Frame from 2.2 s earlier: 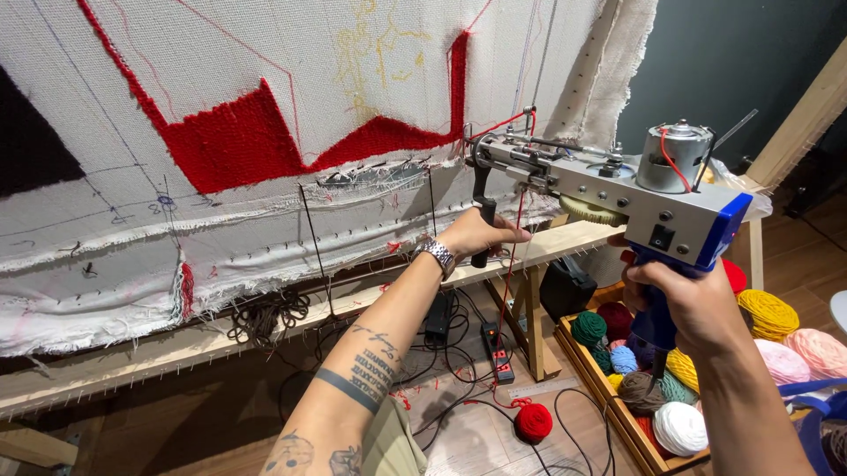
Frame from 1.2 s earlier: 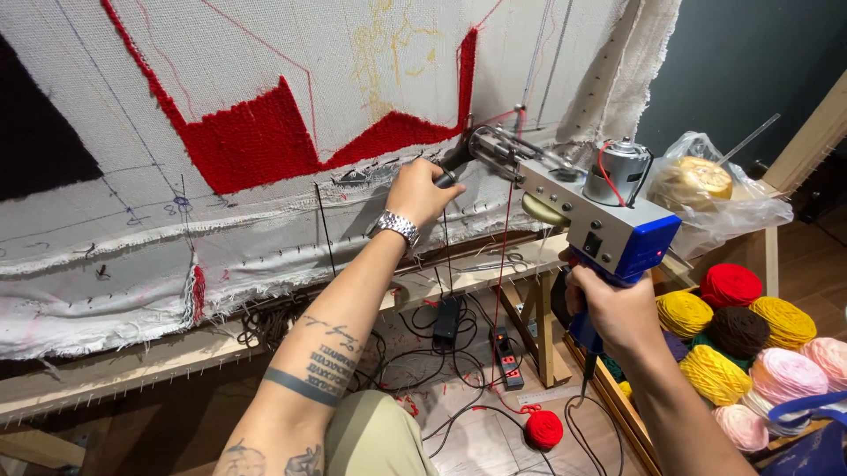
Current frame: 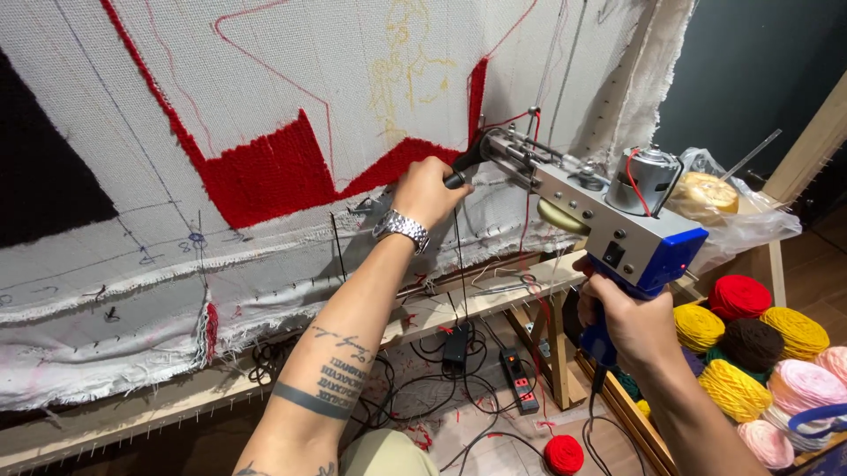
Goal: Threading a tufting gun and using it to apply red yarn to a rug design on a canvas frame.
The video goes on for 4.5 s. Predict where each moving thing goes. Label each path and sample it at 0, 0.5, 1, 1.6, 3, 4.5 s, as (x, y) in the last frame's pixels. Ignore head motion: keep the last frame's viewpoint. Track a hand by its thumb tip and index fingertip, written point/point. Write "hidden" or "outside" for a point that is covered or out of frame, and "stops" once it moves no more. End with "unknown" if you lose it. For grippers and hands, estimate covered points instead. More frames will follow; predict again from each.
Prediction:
silver and blue tufting gun: (603, 216) (611, 208) (609, 202) (606, 190) (609, 165) (783, 201)
left hand: (467, 193)/(454, 196) (464, 180)/(450, 181) (462, 175)/(449, 177) (456, 164)/(442, 161) (447, 124)/(440, 121) (614, 189)/(621, 189)
right hand: (588, 281)/(587, 291) (598, 271)/(591, 266) (596, 268)/(587, 262) (592, 259)/(583, 247) (578, 231)/(577, 241) (762, 315)/(747, 320)

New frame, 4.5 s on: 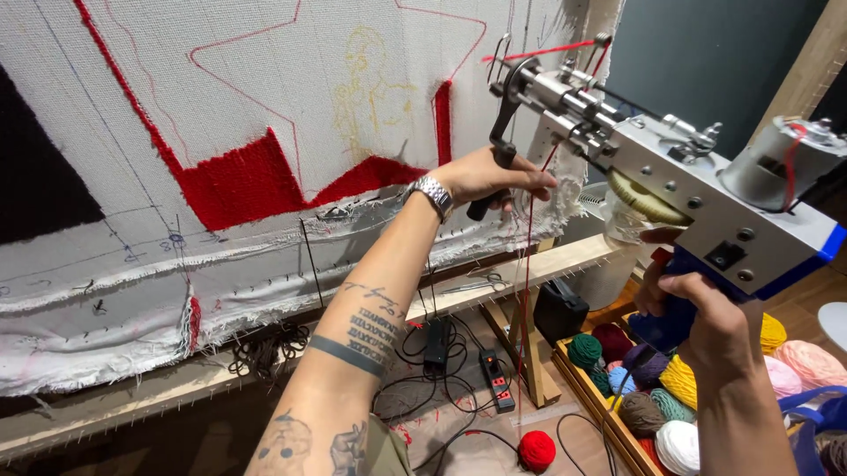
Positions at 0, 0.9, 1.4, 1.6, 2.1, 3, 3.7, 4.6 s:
silver and blue tufting gun: (675, 185) (509, 262) (470, 290) (470, 282) (461, 279) (463, 282) (469, 290) (472, 287)
left hand: (542, 181)/(552, 182) (421, 284)/(428, 292) (388, 302)/(386, 314) stops
right hand: (668, 284)/(657, 289) (653, 229)/(559, 251) (459, 170)/(459, 166) (476, 199)/(481, 206) (450, 195)/(453, 202) (461, 104)/(461, 85) (435, 120)/(440, 67) (444, 115)/(444, 57)

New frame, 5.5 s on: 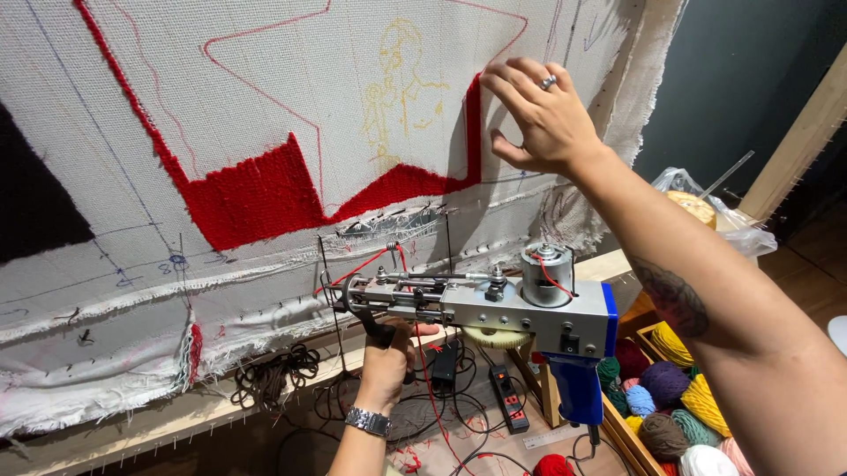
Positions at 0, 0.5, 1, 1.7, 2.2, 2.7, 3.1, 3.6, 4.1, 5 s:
silver and blue tufting gun: (503, 312) (511, 315) (508, 316) (548, 254) (652, 272) (658, 272) (662, 277) (647, 258) (636, 254) (590, 246)
left hand: (404, 322)/(412, 328) (409, 323)/(416, 337) (410, 327)/(417, 335) (451, 301)/(465, 283) (525, 299)/(545, 288) (531, 315)/(546, 315) (541, 287)/(535, 287) (537, 270)/(514, 273) (530, 269)/(507, 268) (479, 241)/(463, 242)
right hand: (496, 136)/(486, 75) (477, 128)/(485, 66) (493, 133)/(480, 75) (692, 372)/(599, 320) (685, 333)/(681, 327) (694, 338)/(682, 335) (682, 346)/(692, 332) (656, 320)/(662, 323) (641, 314)/(649, 318) (590, 312)/(604, 321)

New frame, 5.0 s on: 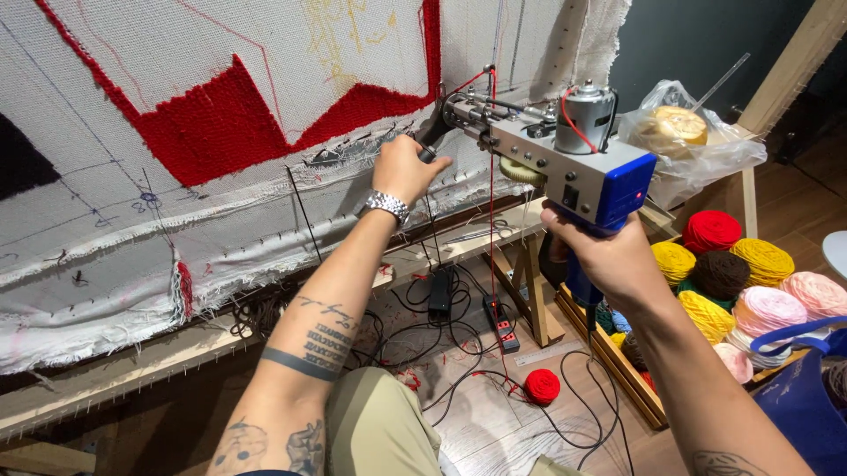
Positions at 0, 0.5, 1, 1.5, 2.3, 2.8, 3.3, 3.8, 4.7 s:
silver and blue tufting gun: (553, 156) (543, 163) (544, 158) (540, 158) (540, 156) (539, 144) (538, 137) (538, 134) (537, 114)
left hand: (448, 166)/(433, 169) (428, 151)/(413, 153) (421, 145)/(411, 154) (419, 145)/(407, 153) (412, 132)/(401, 140) (410, 121)/(396, 128) (410, 112)/(396, 119) (407, 110)/(392, 111) (400, 85)/(386, 83)
right hand: (544, 217)/(559, 224) (545, 211)/(554, 237) (536, 207)/(545, 232) (526, 208)/(534, 231) (526, 206)/(528, 232) (523, 200)/(526, 225) (520, 191)/(526, 219) (521, 188)/(526, 215) (513, 172)/(520, 195)

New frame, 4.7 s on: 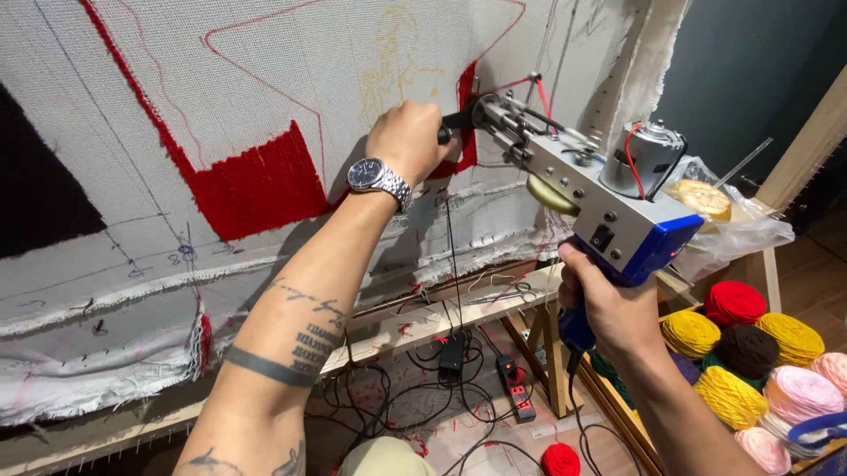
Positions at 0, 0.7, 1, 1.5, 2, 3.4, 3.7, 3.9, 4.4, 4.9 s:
silver and blue tufting gun: (590, 186) (594, 176) (597, 170) (603, 165) (666, 198) (659, 248) (685, 260) (692, 266) (688, 272) (663, 273)
left hand: (442, 146)/(427, 142) (440, 126)/(426, 123) (441, 116)/(428, 110) (451, 118)/(431, 103) (544, 197)/(564, 181) (548, 272)/(554, 276) (518, 218)/(490, 218) (483, 186)/(476, 163) (502, 218)/(494, 218) (524, 234)/(511, 240)
right hand: (566, 248)/(574, 273) (565, 237)/(576, 270) (569, 228)/(576, 264) (574, 234)/(574, 230) (664, 292)/(657, 255) (673, 334)/(673, 315) (688, 345)/(686, 324) (694, 351)/(692, 326) (692, 360)/(693, 335) (674, 351)/(662, 328)

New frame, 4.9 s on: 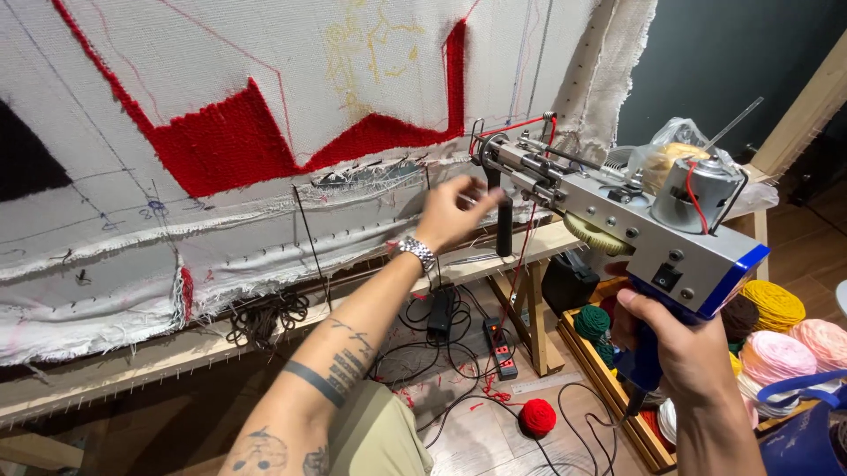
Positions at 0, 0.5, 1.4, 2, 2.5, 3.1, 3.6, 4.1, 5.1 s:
silver and blue tufting gun: (625, 225) (621, 215) (619, 210) (596, 190) (571, 198) (568, 190) (572, 184) (577, 173) (584, 151)
left hand: (499, 191)/(488, 199) (530, 219)/(530, 226) (529, 229)/(522, 228) (505, 209)/(497, 211) (454, 184)/(435, 206) (446, 176)/(434, 186) (446, 167)/(433, 181) (447, 156)/(432, 166) (440, 132)/(428, 146)
right hand: (628, 298)/(620, 278) (623, 289)/(627, 282) (617, 281)/(603, 263) (597, 266)/(598, 251) (568, 266)/(565, 259) (561, 256)/(557, 248) (562, 249)/(555, 246) (561, 238)/(556, 235) (566, 222)/(560, 214)

